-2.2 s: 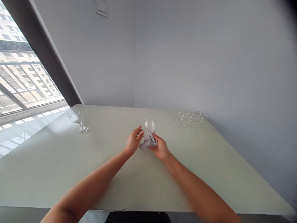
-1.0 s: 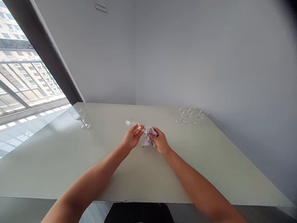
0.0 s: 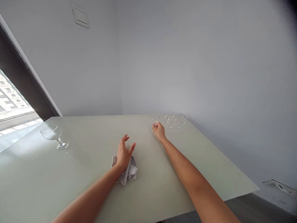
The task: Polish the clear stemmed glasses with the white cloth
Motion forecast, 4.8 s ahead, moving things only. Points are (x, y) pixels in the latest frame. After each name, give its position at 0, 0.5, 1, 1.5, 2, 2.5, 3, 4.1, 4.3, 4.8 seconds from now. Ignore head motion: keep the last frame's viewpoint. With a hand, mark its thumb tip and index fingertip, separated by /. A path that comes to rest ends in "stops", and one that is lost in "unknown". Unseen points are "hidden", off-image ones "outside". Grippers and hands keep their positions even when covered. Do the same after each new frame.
white cloth: (128, 171) (128, 171) (128, 171) (124, 169) (147, 151) (154, 155) (142, 157) (145, 171) (143, 175) (144, 171)
clear stemmed glass: (54, 136) (54, 136) (54, 136) (56, 137) (101, 130) (136, 141) (131, 145) (139, 153) (139, 154) (143, 153)
left hand: (134, 144)/(128, 136) (131, 143)/(128, 139) (82, 137)/(75, 137) (67, 140)/(55, 138) (104, 136)/(104, 135) (138, 147)/(137, 147) (126, 150)/(128, 144) (136, 159)/(137, 151) stops
right hand: (153, 126)/(153, 125) (156, 125)/(157, 124) (159, 137)/(159, 132) (127, 161)/(118, 158) (143, 138)/(147, 140) (156, 139)/(155, 142) (137, 153)/(134, 143) (143, 159)/(142, 157) (144, 157)/(141, 155) (146, 156)/(143, 154)

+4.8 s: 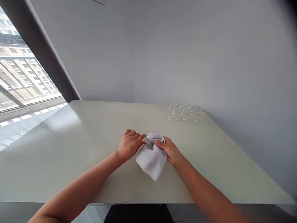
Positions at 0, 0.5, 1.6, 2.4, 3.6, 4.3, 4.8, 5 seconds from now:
white cloth: (152, 157) (151, 157) (148, 162) (147, 161) (146, 129) (142, 139) (133, 139) (139, 139)
clear stemmed glass: (152, 139) (153, 140) (149, 142) (148, 142) (142, 130) (134, 128) (126, 128) (127, 129)
left hand: (146, 142)/(146, 138) (145, 142)/(147, 136) (142, 144)/(143, 140) (143, 142)/(140, 141) (140, 136)/(138, 137) (142, 136)/(139, 130) (134, 129)/(132, 130) (134, 128)/(135, 132)
right hand: (156, 142)/(152, 140) (155, 142)/(153, 140) (150, 146)/(149, 145) (149, 150)/(146, 144) (151, 120)/(147, 123) (142, 130)/(139, 134) (136, 147)/(131, 144) (139, 141)/(135, 136)

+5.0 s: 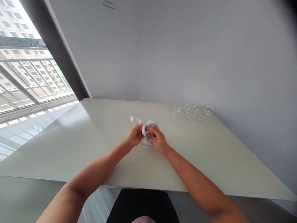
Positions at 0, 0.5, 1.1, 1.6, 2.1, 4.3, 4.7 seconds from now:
white cloth: (148, 132) (149, 140) (155, 150) (155, 150) (156, 149) (86, 114) (44, 140)
clear stemmed glass: (137, 123) (135, 119) (141, 121) (166, 112) stops
left hand: (143, 123)/(143, 127) (141, 122)/(138, 121) (148, 126)/(145, 124) (155, 130)/(155, 126) (151, 135)/(152, 132) (97, 116)/(91, 113) (59, 140)/(50, 136)
right hand: (148, 134)/(144, 130) (148, 132)/(147, 130) (151, 132)/(149, 127) (163, 117)/(162, 115) (166, 115)/(166, 113) unknown

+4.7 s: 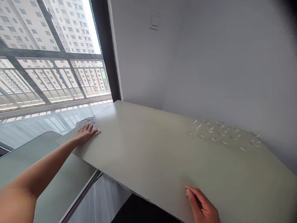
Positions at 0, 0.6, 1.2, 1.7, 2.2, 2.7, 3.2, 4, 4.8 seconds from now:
white cloth: (88, 127) (158, 141) (193, 154) outside (189, 182) (182, 181) stops
clear stemmed glass: (205, 130) (205, 130) (205, 130) (205, 130) (205, 130) (205, 130) (205, 130) (205, 130) (190, 126)
clear stemmed glass: (195, 128) (195, 128) (195, 128) (195, 128) (195, 128) (195, 126) (163, 116) (130, 107) (130, 107)
left hand: (96, 130)/(92, 125) (161, 154)/(162, 142) (169, 146)/(169, 141) (172, 148)/(171, 143) (171, 148)/(171, 143) (197, 133)/(191, 123) (165, 121)/(165, 120) (142, 117)/(139, 114) (192, 130)/(191, 128)
right hand: (189, 193)/(185, 189) (190, 180)/(184, 176) (187, 158)/(188, 148) outside (187, 192)/(186, 173) (175, 168)/(173, 168) (177, 173)/(173, 172) (176, 169)/(174, 170) (179, 169)/(177, 170)

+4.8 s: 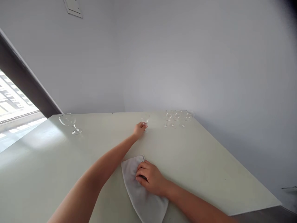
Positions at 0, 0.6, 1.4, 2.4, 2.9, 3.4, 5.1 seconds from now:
clear stemmed glass: (145, 123) (71, 137) (64, 134) stops
clear stemmed glass: (168, 119) (168, 119) (168, 121) (72, 146) (49, 148) stops
clear stemmed glass: (177, 118) (177, 118) (177, 118) (177, 118) (177, 118) (172, 121) (26, 172)
left hand: (147, 127)/(146, 125) (76, 140)/(76, 138) unknown
right hand: (138, 178)/(136, 180) (136, 179)/(134, 185) (164, 128)/(167, 122) (128, 148)/(125, 138) (172, 132)/(172, 129) (166, 122)/(168, 119) (180, 122)/(182, 121)

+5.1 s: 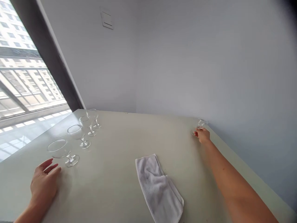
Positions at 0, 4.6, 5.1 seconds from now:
white cloth: (159, 188) (158, 157) (132, 177)
clear stemmed glass: (94, 118) (94, 118) (101, 118)
clear stemmed glass: (200, 127) (35, 177) (35, 177)
left hand: (62, 166)/(55, 159) (118, 133)/(115, 127) unknown
right hand: (194, 128)/(197, 127) (149, 159)/(149, 147) (124, 187)/(120, 168)

